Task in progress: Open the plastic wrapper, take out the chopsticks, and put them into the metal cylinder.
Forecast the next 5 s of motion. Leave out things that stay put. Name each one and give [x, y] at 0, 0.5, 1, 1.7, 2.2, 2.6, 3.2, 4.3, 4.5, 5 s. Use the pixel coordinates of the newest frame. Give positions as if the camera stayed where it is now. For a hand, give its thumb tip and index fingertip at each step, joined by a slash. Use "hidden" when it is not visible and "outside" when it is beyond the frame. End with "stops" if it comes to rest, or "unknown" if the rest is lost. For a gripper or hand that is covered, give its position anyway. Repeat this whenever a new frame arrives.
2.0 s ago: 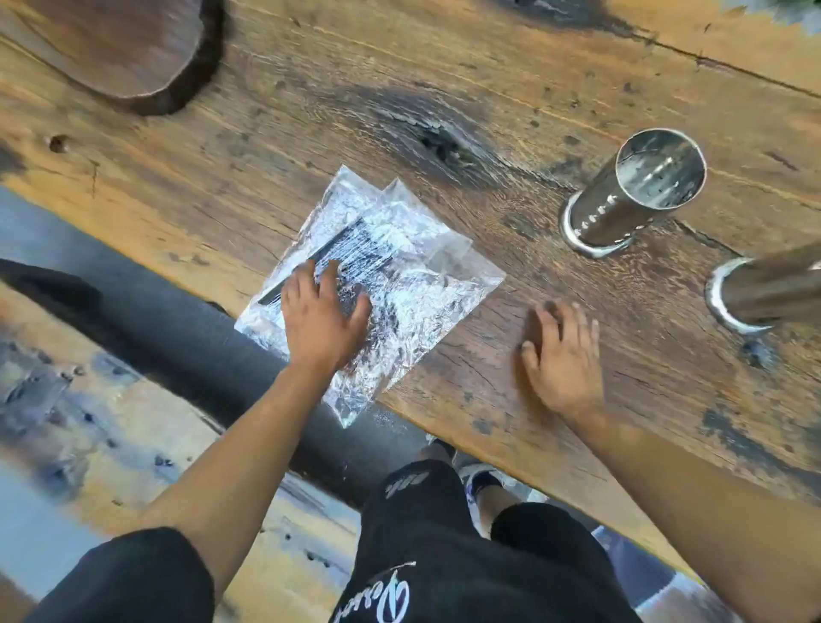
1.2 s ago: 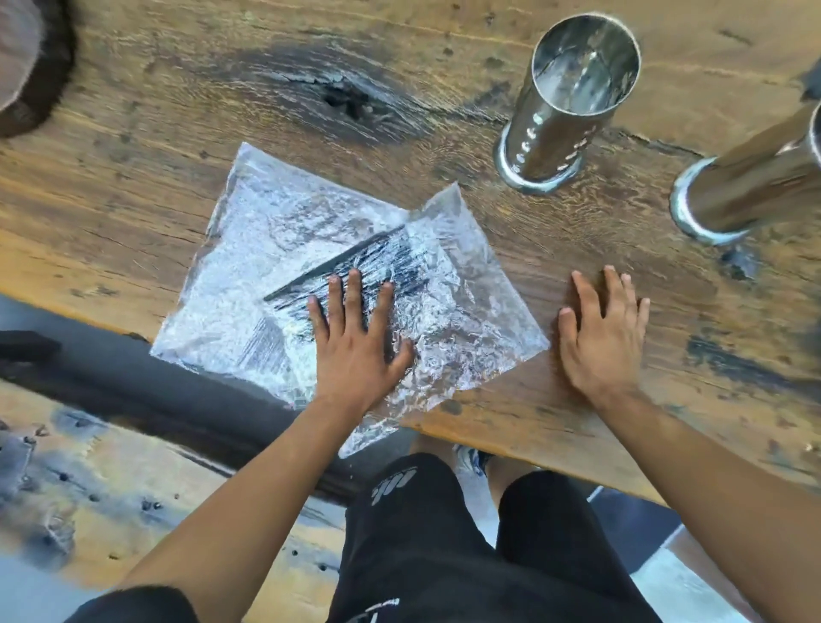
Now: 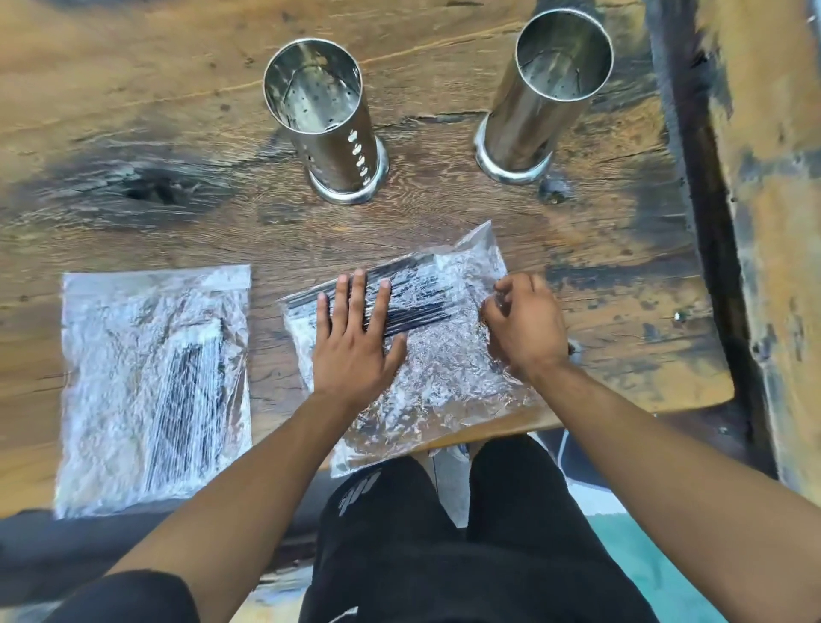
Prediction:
left hand: [401, 331]/[377, 281] [391, 329]/[370, 278] [448, 314]/[419, 259] [449, 315]/[416, 263] [451, 315]/[418, 261] [451, 315]/[418, 261] [451, 313]/[417, 261] [446, 300]/[407, 245] [417, 291]/[380, 242] [385, 350]/[328, 269]
right hand: [493, 296]/[502, 284] [485, 302]/[492, 299] [476, 300]/[493, 301] [496, 298]/[499, 304] [528, 285]/[526, 293] [536, 276]/[542, 294] [512, 365]/[550, 380] [499, 294]/[490, 291] [495, 306]/[474, 294] [431, 309]/[427, 285]

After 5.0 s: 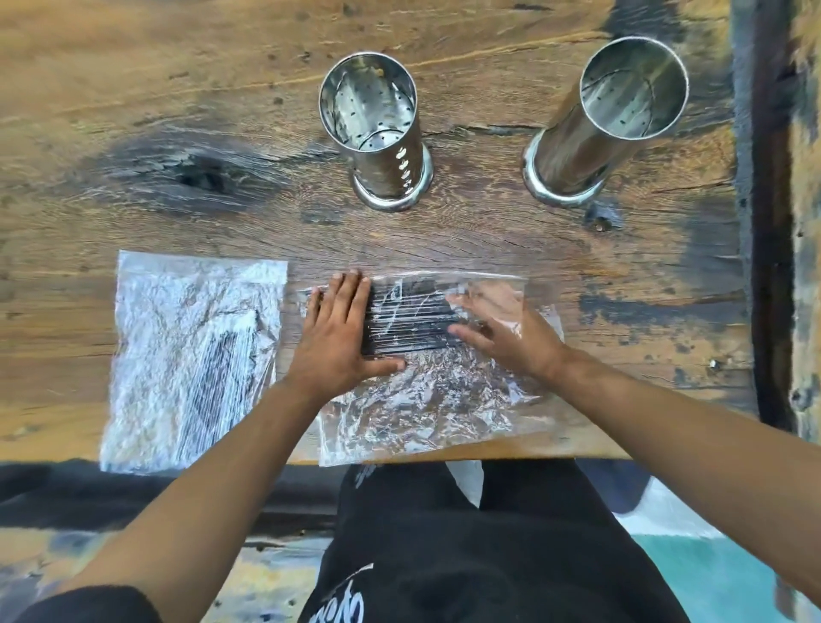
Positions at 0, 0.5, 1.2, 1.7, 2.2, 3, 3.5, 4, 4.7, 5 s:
clear plastic wrapper: [430, 366] [429, 361] [427, 364] [428, 365] [431, 365] [429, 367] [429, 368] [423, 364] [425, 350] [430, 343]
bundle of dark chopsticks: [408, 321] [400, 317] [397, 324] [398, 331] [407, 332] hidden hidden [480, 343] [528, 349] [630, 324]
left hand: [409, 363]/[362, 275] [409, 341]/[366, 272] [412, 354]/[361, 275] [413, 355]/[359, 274] [408, 352]/[357, 276] [409, 354]/[359, 281] [412, 358]/[362, 280] [411, 359]/[362, 282] [448, 385]/[413, 304] [444, 382]/[410, 300]
right hand: [458, 328]/[457, 302] [457, 341]/[440, 294] [435, 351]/[422, 273] [421, 330]/[435, 333] [443, 327]/[444, 342] unknown

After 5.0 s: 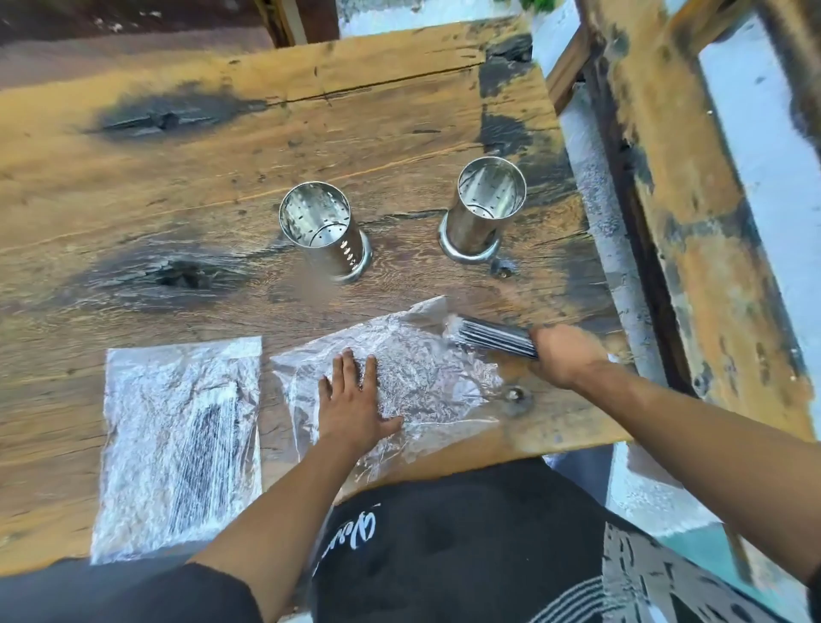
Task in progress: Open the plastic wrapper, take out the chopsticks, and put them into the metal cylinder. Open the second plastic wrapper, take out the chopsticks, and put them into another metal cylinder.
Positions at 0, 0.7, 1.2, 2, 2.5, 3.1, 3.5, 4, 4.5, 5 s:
clear plastic wrapper: [389, 385] [388, 367] [385, 370] [385, 370] [385, 370] [385, 370] [390, 380] [385, 392] [341, 342] [214, 306]
clear plastic wrapper: [181, 443] [181, 443] [181, 443] [181, 443] [181, 443] [181, 443] [181, 443] [178, 440] [188, 481] [254, 490]
bundle of dark chopsticks: [523, 342] [571, 190] [518, 181] [489, 189] [505, 183] stops
bundle of dark chopsticks: [204, 459] [204, 459] [204, 459] [204, 459] [204, 459] [204, 459] [204, 459] [213, 450] [218, 486] [269, 513]
left hand: [404, 416]/[366, 352] [395, 399]/[365, 334] [395, 396]/[365, 332] [396, 398]/[364, 332] [396, 397]/[364, 333] [385, 396]/[365, 333] [395, 400]/[363, 344] [242, 427]/[192, 417] [233, 490]/[183, 481] [283, 523]/[250, 491]
right hand: [531, 365]/[537, 348] [595, 209]/[596, 195] [538, 172]/[536, 176] [499, 211]/[482, 145] [499, 144]/[514, 125] [551, 203]/[563, 193] [402, 389]/[401, 350] [395, 401]/[393, 361] [357, 362]/[375, 352] [222, 322]/[247, 296]

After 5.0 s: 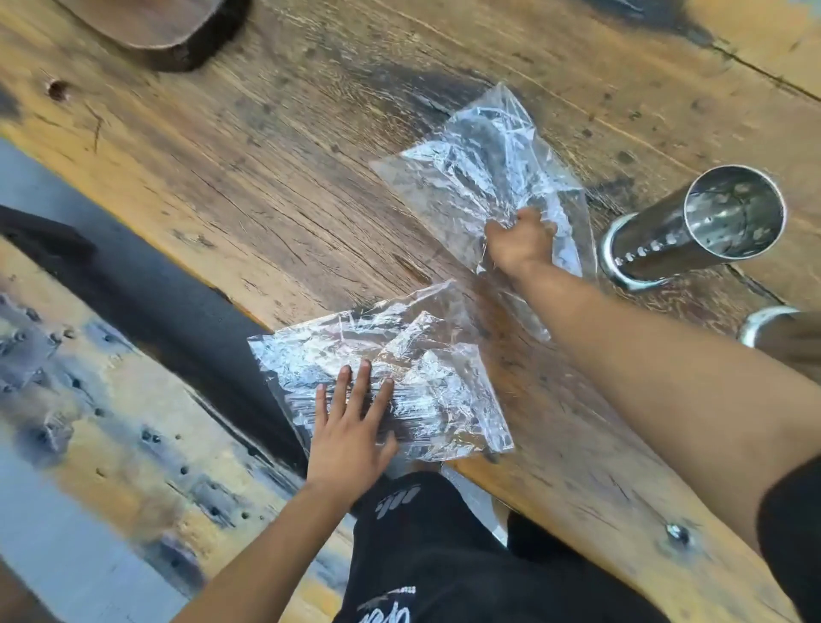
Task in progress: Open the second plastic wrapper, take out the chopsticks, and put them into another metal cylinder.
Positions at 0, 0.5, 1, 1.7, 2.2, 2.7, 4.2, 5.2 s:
clear plastic wrapper: [494, 199] [416, 115] stops
clear plastic wrapper: [385, 379] [432, 380] [520, 390] [544, 399] [544, 398] [548, 407] [548, 400] [548, 407]
bundle of dark chopsticks: [385, 411] [411, 403] [509, 404] [571, 433] stops
left hand: [393, 432]/[384, 378] [444, 425]/[447, 367] [511, 434]/[535, 379] [532, 440]/[546, 378] [535, 442]/[545, 378] [538, 443]/[543, 376] [537, 440]/[545, 376] [528, 443]/[544, 374]
right hand: [492, 220]/[522, 214] [536, 259]/[533, 247] [591, 434]/[601, 455] [597, 455]/[606, 470] [609, 462]/[618, 483] [641, 482]/[652, 492] [636, 465]/[646, 448] [550, 457]/[563, 407]

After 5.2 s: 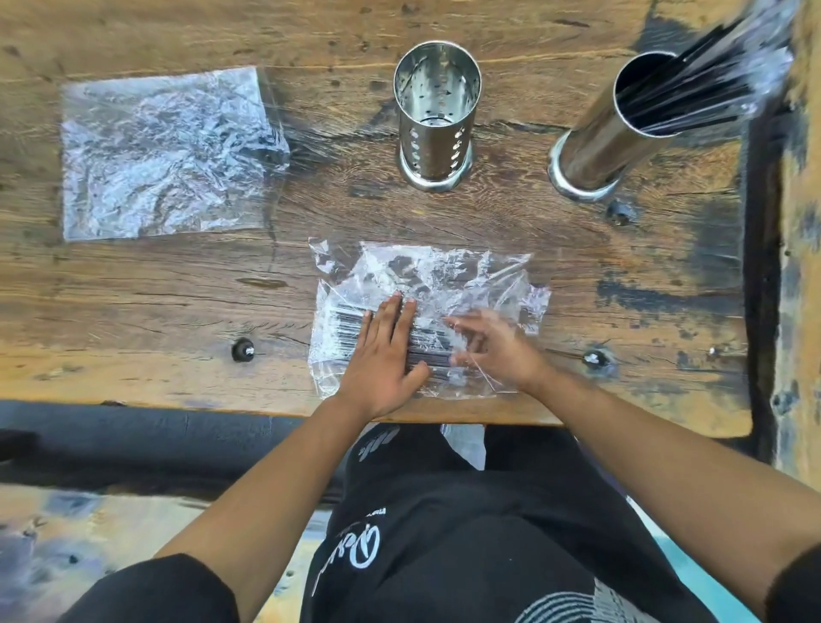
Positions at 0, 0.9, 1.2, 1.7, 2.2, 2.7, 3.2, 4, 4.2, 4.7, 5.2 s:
clear plastic wrapper: [423, 324] [416, 325] [415, 324] [415, 324] [417, 324] [424, 325] [426, 326] [402, 341] [379, 340] [339, 323] [339, 315]
bundle of dark chopsticks: [410, 340] [411, 349] [410, 345] [411, 347] [412, 352] [428, 349] [433, 349] [511, 337] [529, 326] [504, 171] [501, 71]
left hand: [424, 362]/[410, 300] [425, 375]/[402, 306] [421, 372]/[398, 302] [419, 378]/[396, 303] [417, 379]/[398, 305] [418, 376]/[398, 306] [417, 363]/[397, 308] [409, 370]/[373, 314] [387, 372]/[340, 322] [356, 353]/[290, 311] [355, 350]/[287, 308]
right hand: [454, 362]/[446, 316] [454, 357]/[445, 338] [453, 349]/[449, 339] [452, 353]/[452, 358] [454, 357]/[450, 362] [462, 363]/[464, 345] [473, 359]/[468, 338] [517, 350]/[529, 335] [539, 338]/[545, 326] [525, 183]/[540, 166] [544, 69]/[555, 75]

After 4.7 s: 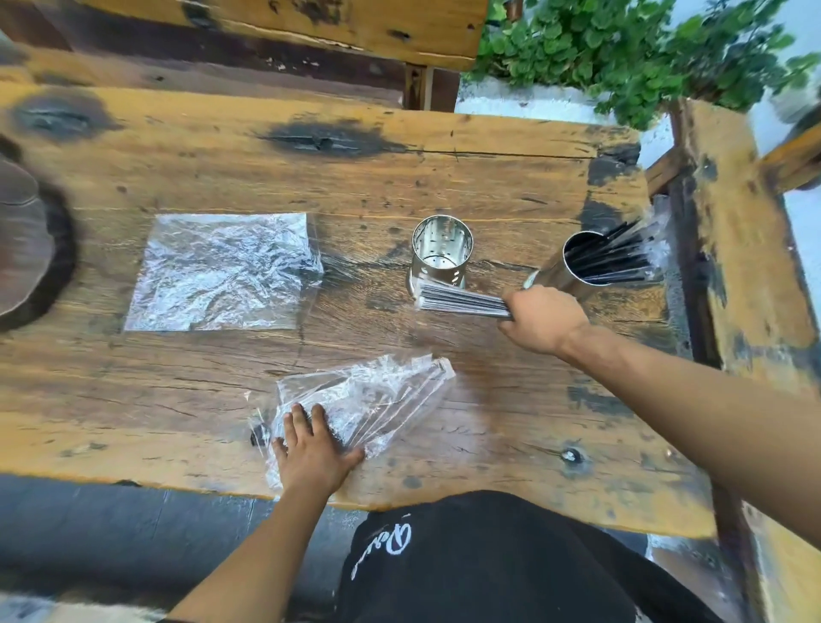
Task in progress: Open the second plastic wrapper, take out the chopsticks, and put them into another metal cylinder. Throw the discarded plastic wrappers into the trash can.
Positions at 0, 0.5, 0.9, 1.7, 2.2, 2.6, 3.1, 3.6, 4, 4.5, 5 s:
clear plastic wrapper: [224, 272] [224, 272] [224, 272] [224, 272] [224, 272] [224, 272] [229, 267] [232, 277] [270, 333] [358, 408] [483, 445]
clear plastic wrapper: [353, 414] [353, 407] [353, 407] [353, 407] [371, 381] [378, 381] [373, 387] [388, 381] [417, 405] [507, 454] [632, 565]
bundle of dark chopsticks: [490, 306] [488, 246] [452, 252] [449, 244] [461, 238] stops
left hand: [364, 442]/[310, 402] [363, 439]/[308, 399] [365, 439]/[308, 399] [369, 440]/[308, 400] [393, 426]/[346, 393] [326, 397]/[315, 399] [267, 296]/[243, 268] [267, 303]/[253, 284] [288, 359]/[293, 340] [379, 428]/[375, 423] [530, 467]/[506, 453]
right hand: [504, 314]/[514, 303] [514, 244]/[522, 248] [485, 231]/[490, 238] [465, 245]/[457, 207] [398, 406]/[393, 388] [362, 411]/[393, 386] [365, 411]/[374, 349] [388, 394]/[382, 369] [430, 409]/[421, 400] [523, 456]/[530, 434] [656, 579]/[662, 563]

